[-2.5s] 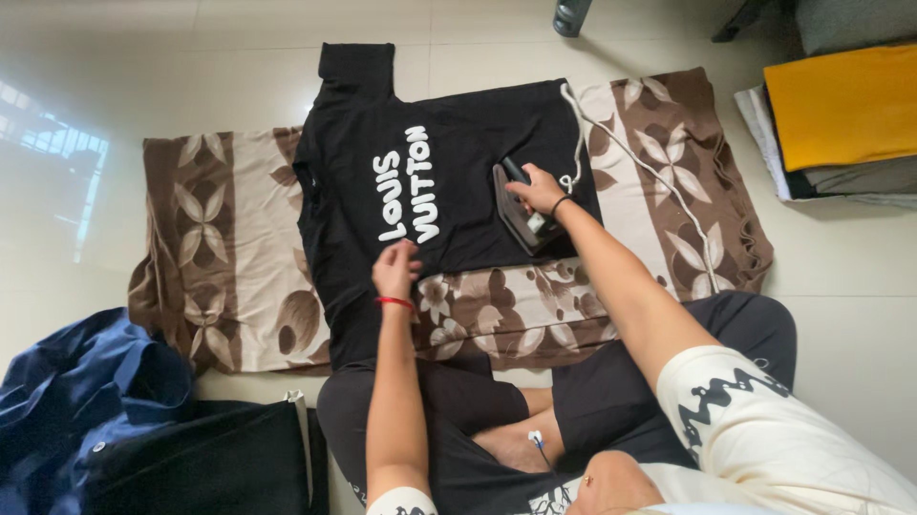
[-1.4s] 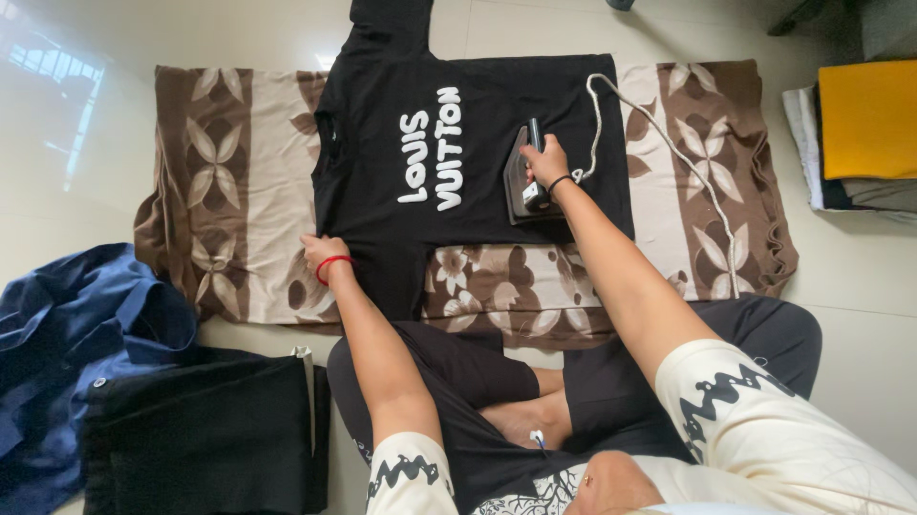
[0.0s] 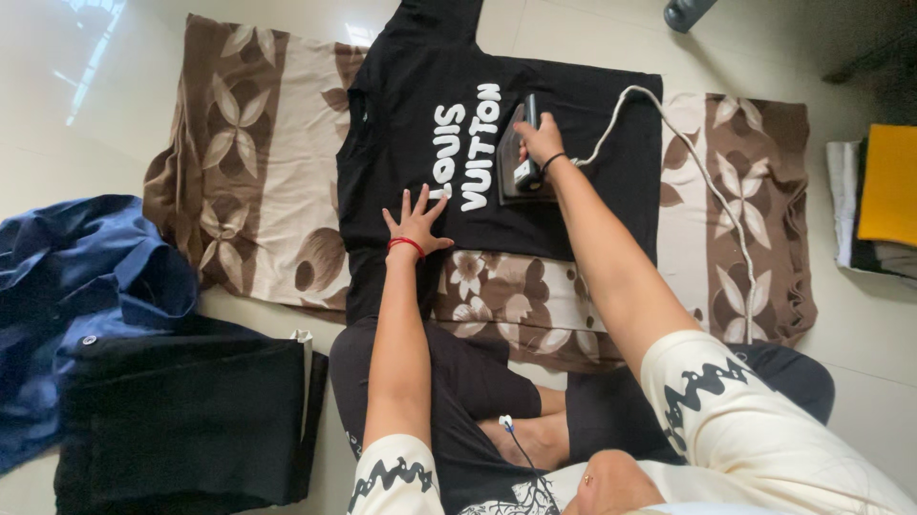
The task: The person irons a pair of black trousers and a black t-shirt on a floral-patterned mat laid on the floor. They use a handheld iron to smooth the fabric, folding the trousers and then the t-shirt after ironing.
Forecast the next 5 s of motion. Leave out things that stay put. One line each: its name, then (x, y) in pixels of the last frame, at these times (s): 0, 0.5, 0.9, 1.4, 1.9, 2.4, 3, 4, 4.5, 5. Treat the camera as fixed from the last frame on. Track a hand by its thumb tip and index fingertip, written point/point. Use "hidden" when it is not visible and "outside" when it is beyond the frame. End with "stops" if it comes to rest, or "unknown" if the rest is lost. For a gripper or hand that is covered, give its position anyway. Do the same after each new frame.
corded clothes iron: (524, 153) (517, 199) (518, 141) (537, 180) (569, 241) (518, 235) (526, 217) (614, 235) (638, 192) (647, 190)
left hand: (452, 250)/(446, 198) (452, 248)/(443, 196) (455, 250)/(447, 200) (462, 254)/(473, 238) (458, 247)/(467, 243) (437, 228)/(442, 230) (419, 245)/(425, 247) (475, 254)/(485, 246) (558, 258)/(555, 230) (598, 269)/(593, 236)
right hand: (515, 124)/(532, 118) (508, 169)/(522, 166) (512, 113)/(523, 110) (532, 167)/(534, 155) (575, 240)/(558, 224) (525, 233)/(510, 213) (527, 214)/(527, 195) (628, 232)/(616, 213) (646, 176)/(654, 161) (653, 175)/(659, 164)

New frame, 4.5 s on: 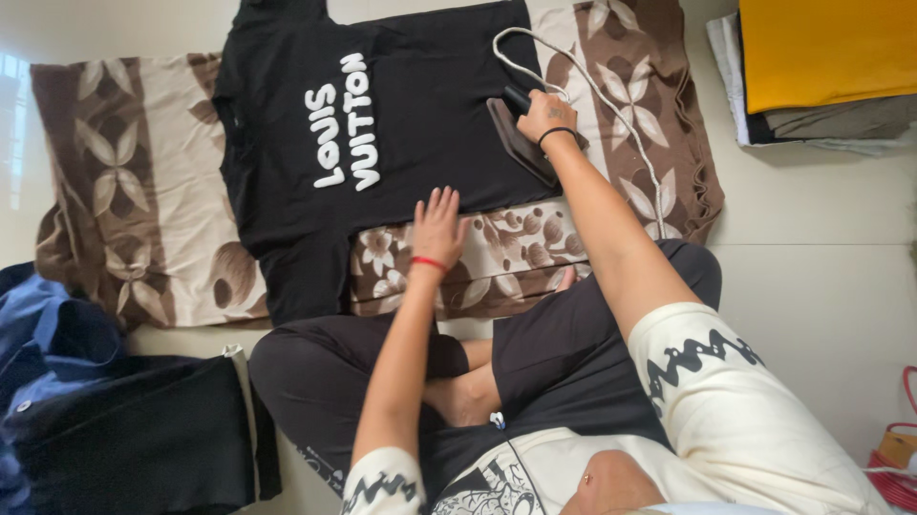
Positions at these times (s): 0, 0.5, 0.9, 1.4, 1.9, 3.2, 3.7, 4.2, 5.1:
corded clothes iron: (526, 134) (532, 131) (530, 129) (533, 183) (531, 128) (500, 152) (490, 63) (548, 59) (398, 75)
left hand: (463, 219)/(453, 193) (502, 220)/(489, 190) (485, 217)/(465, 189) (461, 225)/(446, 208) (481, 230)/(470, 206) (487, 238)/(481, 214) stops
right hand: (527, 118)/(532, 101) (533, 115)/(536, 102) (532, 118)/(528, 95) (529, 188)/(523, 166) (515, 103)/(538, 94) (481, 137)/(494, 128) (465, 31)/(486, 27) (542, 10)/(561, 22) (368, 34)/(393, 43)

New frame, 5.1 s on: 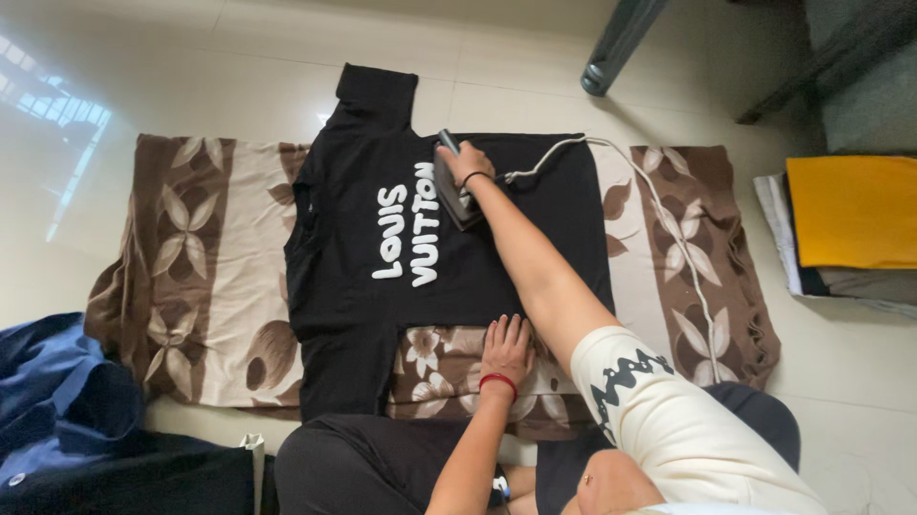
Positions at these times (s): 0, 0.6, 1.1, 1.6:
corded clothes iron: (458, 183) (528, 272) (653, 237) (677, 254)
left hand: (530, 349)/(524, 320) (523, 343)/(520, 334) (525, 348)/(526, 342) (544, 333)/(546, 323)
right hand: (440, 149)/(458, 157) (510, 252)/(525, 242) (655, 218)/(667, 215) (667, 269)/(681, 262)

